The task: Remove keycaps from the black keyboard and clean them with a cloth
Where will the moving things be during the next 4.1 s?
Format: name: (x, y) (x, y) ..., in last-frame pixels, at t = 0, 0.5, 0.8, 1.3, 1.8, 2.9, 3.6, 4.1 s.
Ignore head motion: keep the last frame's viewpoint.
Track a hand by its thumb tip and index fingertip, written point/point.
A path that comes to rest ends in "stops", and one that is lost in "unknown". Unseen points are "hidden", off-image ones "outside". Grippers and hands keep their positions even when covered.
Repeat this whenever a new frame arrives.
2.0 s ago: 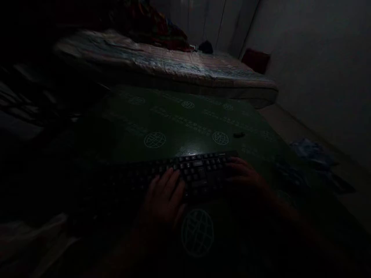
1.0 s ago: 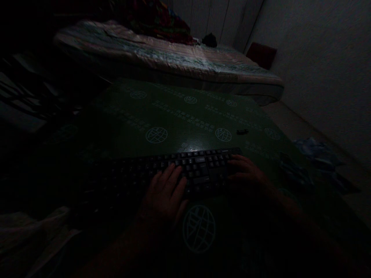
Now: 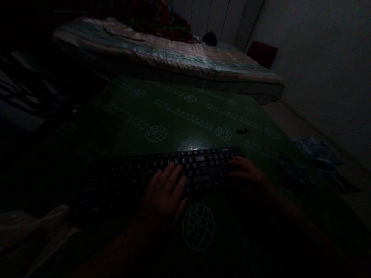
right hand: (231, 182)/(227, 179) (233, 183)/(228, 180) (229, 181)/(225, 180) (231, 187)/(225, 181) (231, 190)/(225, 183) (230, 183)/(226, 181) stops

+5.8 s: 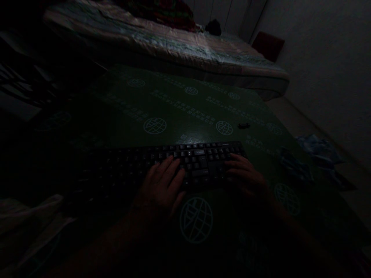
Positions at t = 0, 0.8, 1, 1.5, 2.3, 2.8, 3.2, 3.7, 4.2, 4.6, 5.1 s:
right hand: (230, 179)/(226, 175) (230, 178)/(226, 174) (230, 178)/(227, 174) (230, 179)/(225, 175) (230, 179)/(226, 177) (228, 183)/(224, 177) (231, 184)/(226, 176) (230, 185)/(227, 178) (231, 182)/(229, 177) (252, 170)/(246, 167) (252, 164)/(246, 164)

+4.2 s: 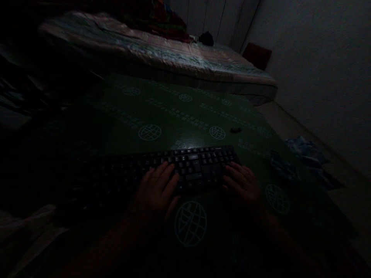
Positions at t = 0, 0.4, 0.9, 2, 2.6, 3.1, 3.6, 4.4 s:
small black keycaps: (234, 130) (234, 130) (234, 130) (233, 125) (247, 159) (247, 173) (250, 173) (233, 171)
right hand: (225, 185)/(222, 180) (243, 173)/(238, 170) (244, 167)/(239, 167) (231, 130)/(230, 132) (246, 161)/(243, 158) (250, 172)/(246, 169) (252, 171)/(248, 170) (235, 180)/(228, 176)

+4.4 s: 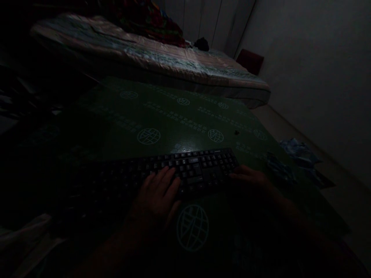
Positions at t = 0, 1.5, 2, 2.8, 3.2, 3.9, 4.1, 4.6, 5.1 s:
right hand: (235, 182)/(228, 178) (237, 183)/(228, 179) (236, 188)/(226, 179) (234, 188)/(228, 181) (231, 189)/(225, 182) (247, 156)/(245, 154) (243, 145)/(241, 143) (234, 132)/(234, 131) (236, 139)/(234, 139)

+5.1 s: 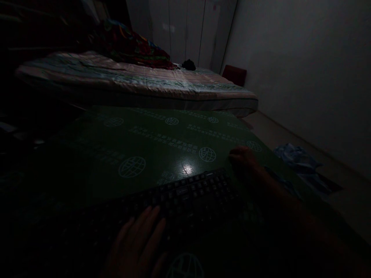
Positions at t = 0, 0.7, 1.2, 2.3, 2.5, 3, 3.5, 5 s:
single black keycap: (231, 157) (236, 190) (233, 188) hidden hidden hidden hidden hidden
right hand: (231, 156)/(230, 156) (238, 207)/(234, 201) (237, 208)/(234, 202) (238, 213)/(233, 205) (238, 213)/(232, 205) (238, 215)/(233, 203) (240, 208)/(233, 202) (240, 206)/(234, 201)

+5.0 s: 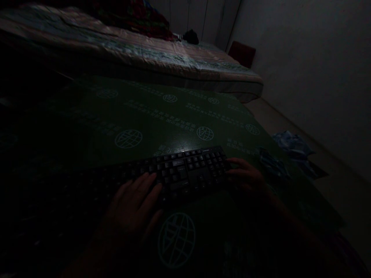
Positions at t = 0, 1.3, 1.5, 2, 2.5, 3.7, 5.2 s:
right hand: (230, 180)/(225, 174) (230, 180)/(225, 174) (230, 179)/(225, 174) (229, 179)/(225, 174) (232, 177)/(229, 174) (230, 180)/(227, 175) (229, 188)/(225, 180)

